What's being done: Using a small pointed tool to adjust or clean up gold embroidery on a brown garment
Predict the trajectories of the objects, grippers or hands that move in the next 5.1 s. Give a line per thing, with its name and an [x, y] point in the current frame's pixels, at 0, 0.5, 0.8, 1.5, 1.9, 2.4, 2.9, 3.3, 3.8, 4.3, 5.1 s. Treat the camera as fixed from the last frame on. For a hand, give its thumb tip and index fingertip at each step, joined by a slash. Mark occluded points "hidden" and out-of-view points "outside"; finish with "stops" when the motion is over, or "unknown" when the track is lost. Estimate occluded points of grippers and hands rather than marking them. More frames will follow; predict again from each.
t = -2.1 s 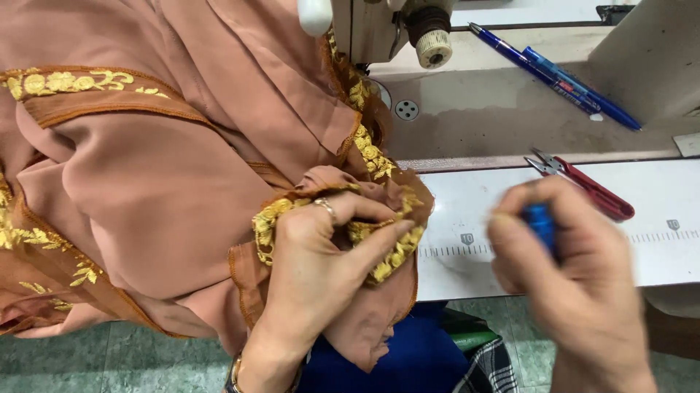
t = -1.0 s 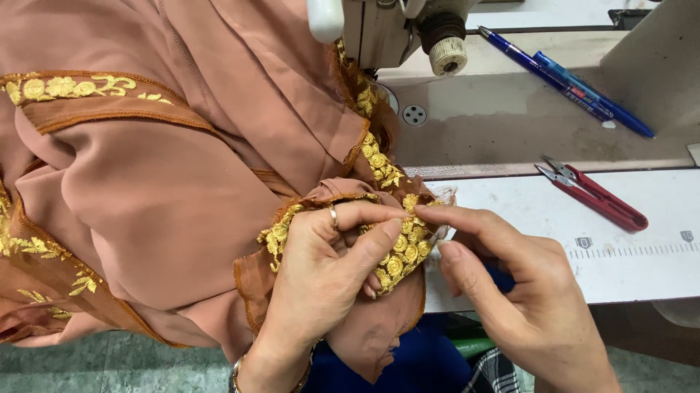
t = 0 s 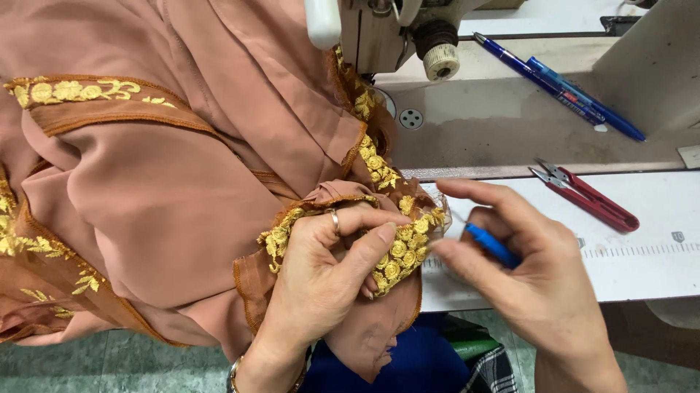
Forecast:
brown garment with gold embroidery: [221, 180] [209, 190] [201, 208] [203, 192] [203, 189] [202, 191] [203, 190] [205, 189] stops
blue-handled seam ripper: [489, 242] [514, 226] [583, 354] [490, 228] [487, 231] [491, 252] [483, 251] [492, 249] [496, 256] [500, 255] [507, 259]
left hand: [395, 228]/[411, 225] [246, 273]/[255, 220] [185, 187]/[215, 127] [351, 225]/[381, 198] [429, 246]/[417, 213] [416, 246]/[419, 246] [437, 270]/[416, 276] [431, 262]/[412, 272] [432, 260]/[420, 249] [434, 278]/[432, 278] [430, 252]/[431, 252]
right hand: [434, 247]/[436, 190] [463, 223]/[473, 207] [531, 367]/[521, 351] [442, 217]/[473, 236] [439, 227]/[463, 224] [453, 241]/[433, 253] [434, 252]/[439, 249] [446, 243]/[444, 246] [448, 256]/[450, 255] [453, 250]/[448, 256] [461, 247]/[465, 249]

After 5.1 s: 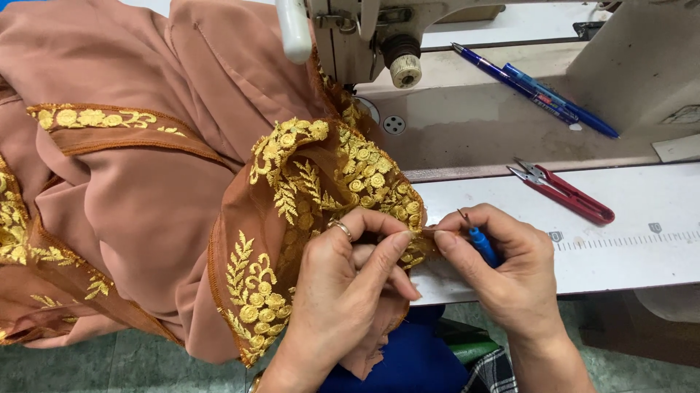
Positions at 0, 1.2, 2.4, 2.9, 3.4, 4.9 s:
brown garment with gold embroidery: [208, 189] [210, 187] [210, 181] [211, 176] stops
blue-handled seam ripper: [481, 245] [449, 208] [442, 218] [449, 222] [450, 223] [448, 205]
left hand: [407, 238]/[409, 239] [426, 222]/[410, 202] [395, 191]/[394, 196] [382, 190]/[390, 194] [384, 191]/[392, 195] [391, 193]/[394, 201]
right hand: [439, 236]/[444, 237] [413, 204]/[416, 206] [430, 212]/[400, 195] [415, 206]/[399, 178] [416, 207]/[399, 182] [405, 203]/[406, 176]

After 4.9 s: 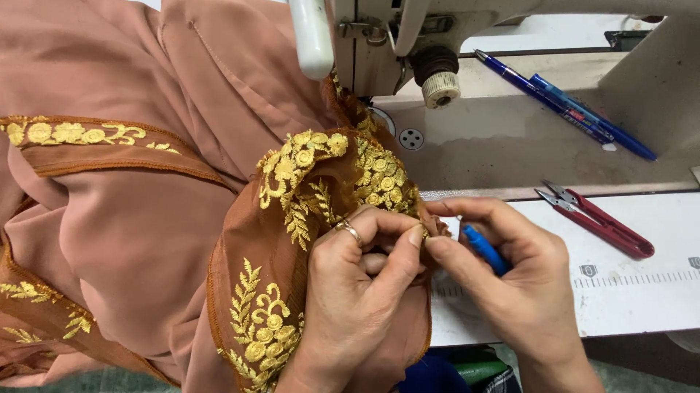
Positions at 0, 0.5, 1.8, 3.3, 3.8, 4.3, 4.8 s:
blue-handled seam ripper: [482, 248] [485, 236] [486, 247] [484, 268] stops
left hand: [418, 233]/[421, 241] [413, 231]/[419, 239] [432, 247]/[427, 225] [410, 230]/[415, 225] [408, 230]/[413, 224] [411, 233]/[415, 225] [413, 235]/[416, 228]
right hand: [433, 242]/[433, 210] [471, 234]/[461, 199] [446, 233]/[452, 229] [443, 244]/[423, 214] stops

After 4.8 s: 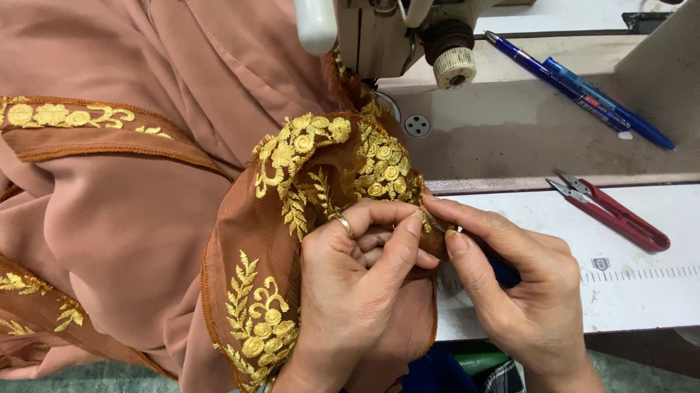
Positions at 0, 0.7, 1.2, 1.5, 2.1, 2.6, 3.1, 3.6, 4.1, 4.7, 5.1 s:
left hand: [418, 225]/[421, 218] [421, 225]/[423, 221] [419, 225]/[422, 221] [420, 227]/[426, 223] [418, 226]/[427, 227] [420, 226]/[425, 227] [420, 224]/[427, 229] [415, 224]/[421, 228] [416, 223]/[421, 230] stops

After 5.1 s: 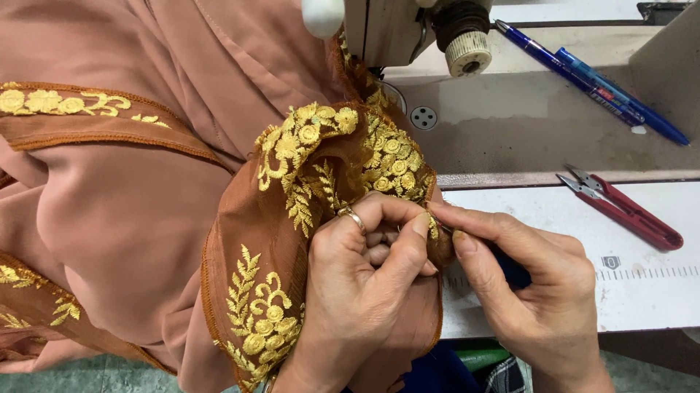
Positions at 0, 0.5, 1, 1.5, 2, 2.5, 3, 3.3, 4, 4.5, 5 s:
blue-handled seam ripper: [505, 262] [504, 263] [512, 251] [502, 235] [508, 269] [503, 260] stops
left hand: [424, 220]/[430, 230] [425, 224]/[431, 229] [437, 227]/[439, 233] [437, 226]/[435, 230] [430, 219]/[431, 223] [428, 218]/[430, 220] [426, 218]/[427, 222] stops
right hand: [457, 238]/[437, 207] [458, 238]/[442, 213] [462, 214]/[460, 205] [457, 216]/[460, 209] [460, 241]/[447, 213] [456, 233]/[444, 202] [458, 232]/[443, 202] [457, 233]/[442, 203] stops

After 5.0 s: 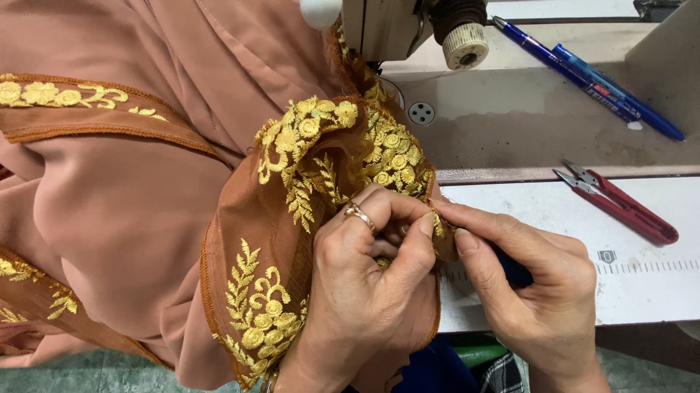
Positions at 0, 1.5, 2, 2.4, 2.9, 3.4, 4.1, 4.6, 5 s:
blue-handled seam ripper: [507, 261] [508, 268] [509, 268] [509, 269] [509, 270] [505, 266] [515, 242] [515, 244] [510, 246]
left hand: [427, 223]/[427, 232] [426, 227]/[430, 234] [426, 229]/[431, 233] [426, 226]/[430, 233] [430, 231]/[434, 237] [440, 242]/[442, 252] [472, 240]/[449, 232] [441, 228]/[435, 221] [443, 228]/[447, 221]
right hand: [460, 235]/[443, 208] [459, 239]/[445, 212] [459, 239]/[445, 215] [458, 239]/[445, 215] [460, 242]/[448, 219] [458, 234]/[455, 230] [466, 223]/[473, 215] [470, 220]/[475, 218] [463, 225]/[472, 221]

